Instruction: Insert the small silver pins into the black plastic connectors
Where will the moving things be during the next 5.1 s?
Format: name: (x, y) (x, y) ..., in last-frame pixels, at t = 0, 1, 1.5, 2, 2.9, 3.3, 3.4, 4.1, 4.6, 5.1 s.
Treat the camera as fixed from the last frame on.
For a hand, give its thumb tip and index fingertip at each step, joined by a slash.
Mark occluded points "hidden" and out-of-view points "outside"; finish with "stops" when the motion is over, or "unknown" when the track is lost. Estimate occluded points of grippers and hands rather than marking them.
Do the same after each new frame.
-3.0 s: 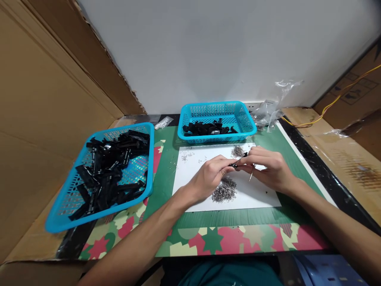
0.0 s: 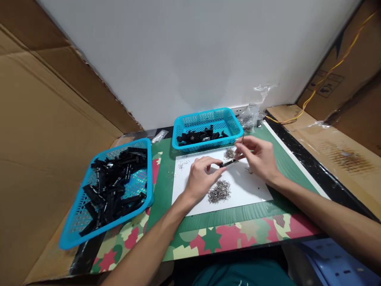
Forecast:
black plastic connector: (229, 163) (215, 156) (216, 157) (216, 157) (223, 163) (226, 166) (227, 166) (224, 156) (222, 157) (194, 148)
thin silver metal rod tool: (242, 141) (244, 155) (244, 157) (243, 169) (245, 149) hidden hidden hidden hidden (234, 168)
left hand: (225, 168)/(222, 165) (218, 158)/(215, 156) (220, 160)/(217, 158) (220, 161)/(220, 157) (226, 165)/(228, 160) (229, 170)/(231, 166) (229, 170)/(231, 166) (230, 168)/(231, 167) (225, 166)/(220, 157) (202, 145)/(204, 143)
right hand: (237, 146)/(235, 148) (243, 157)/(243, 159) (242, 159)/(243, 162) (244, 170)/(246, 169) (233, 153)/(238, 156) (233, 161)/(238, 163) (235, 163)/(238, 165) (229, 165)/(233, 167) (234, 166)/(240, 169) (237, 171)/(236, 172)

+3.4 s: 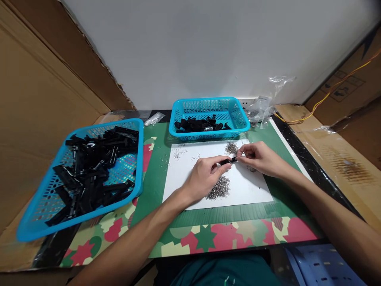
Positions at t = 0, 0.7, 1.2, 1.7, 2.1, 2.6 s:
black plastic connector: (227, 160) (228, 149) (226, 150) (195, 136) hidden hidden
left hand: (231, 166)/(233, 161) (235, 163)/(234, 162) (229, 161)/(223, 151) (206, 134)/(206, 132) (186, 103)/(184, 108) (196, 113)/(194, 122)
right hand: (237, 159)/(239, 161) (235, 160)/(237, 162) (238, 162)/(242, 165) (237, 167)/(236, 168) (244, 151)/(240, 155) (242, 154)/(240, 156)

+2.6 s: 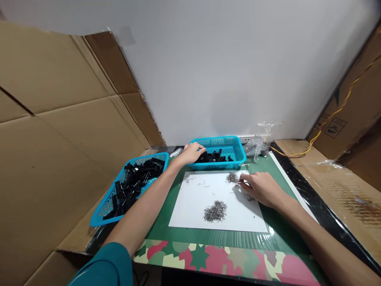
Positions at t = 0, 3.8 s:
left hand: (206, 148)/(205, 154) (168, 213)/(133, 222)
right hand: (242, 181)/(242, 184) (243, 180)/(235, 176)

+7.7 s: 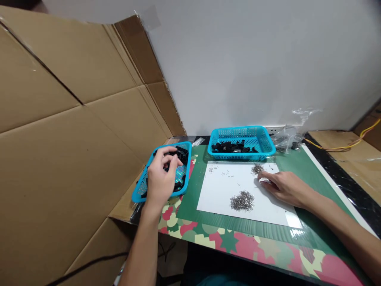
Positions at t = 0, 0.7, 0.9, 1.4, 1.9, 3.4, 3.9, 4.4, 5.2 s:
black plastic connector: hidden hidden hidden hidden (242, 182) hidden hidden (233, 184) (243, 175)
left hand: (177, 155)/(177, 149) (181, 147)/(177, 148) (183, 147)/(179, 148) (180, 142)/(178, 142) (253, 169)/(247, 172) unknown
right hand: (264, 182)/(259, 180) (261, 180)/(262, 183) (262, 181)/(266, 184) (265, 169)/(267, 174) (260, 166)/(262, 171) unknown

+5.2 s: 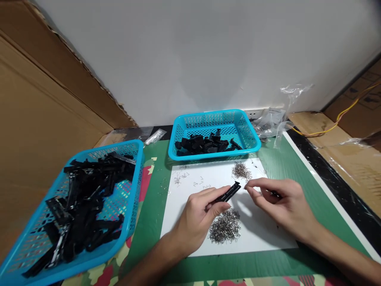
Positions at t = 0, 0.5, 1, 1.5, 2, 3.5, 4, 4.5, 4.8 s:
black plastic connector: (226, 195) (231, 199) (233, 201) (234, 200) (234, 198) (237, 195) (230, 190) (212, 179) (209, 179)
thin silver metal rod tool: hidden (255, 203) (255, 206) (251, 209) (251, 210) hidden (259, 167) (224, 203) (226, 204)
left hand: (229, 200)/(232, 189) (237, 208)/(238, 200) (239, 209)/(238, 202) (239, 208)/(238, 202) (238, 206)/(239, 200) (236, 201)/(242, 197) (228, 190)/(233, 188) (213, 183)/(218, 182) (211, 182)/(219, 183)
right hand: (251, 191)/(246, 195) (247, 195)/(244, 198) (247, 196)/(248, 202) (249, 198)/(251, 206) (253, 198)/(247, 198) (244, 186)/(249, 190) (250, 179)/(248, 182) (229, 205)/(233, 210) (231, 204)/(234, 210)

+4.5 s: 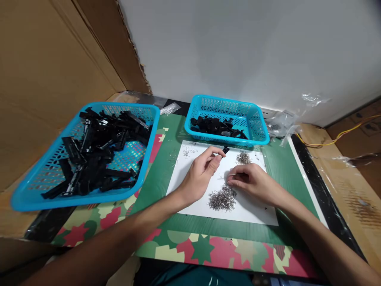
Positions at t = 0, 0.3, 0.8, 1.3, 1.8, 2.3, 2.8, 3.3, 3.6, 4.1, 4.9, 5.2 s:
black plastic connector: (221, 154) (218, 154) (220, 156) (216, 151) (216, 150) (225, 154) (226, 154) (230, 164) (228, 165) (229, 168) (234, 169) (242, 171)
thin silver metal rod tool: (224, 179) (225, 181) (229, 178) (225, 175) (222, 181) (228, 186) (234, 191) (242, 198) (242, 198) (246, 198) (253, 192) (259, 188)
left hand: (223, 157)/(225, 159) (222, 155)/(225, 160) (227, 164)/(226, 170) (223, 158)/(223, 165) (220, 161)/(222, 167) (231, 170)/(230, 171) (227, 167)/(229, 170) (232, 177)/(227, 158) (232, 176)/(228, 159) (231, 178)/(229, 167) (234, 181)/(235, 170) (236, 174)/(242, 176)
right hand: (228, 181)/(230, 186) (229, 181)/(231, 187) (231, 180)/(230, 183) (225, 174)/(222, 176) (224, 179)/(222, 180) (235, 169)/(234, 171) (238, 174)/(235, 174) (240, 177)/(234, 181) (241, 177)/(236, 180) (244, 180)/(233, 175) (246, 178)/(233, 181) (245, 180)/(237, 179)

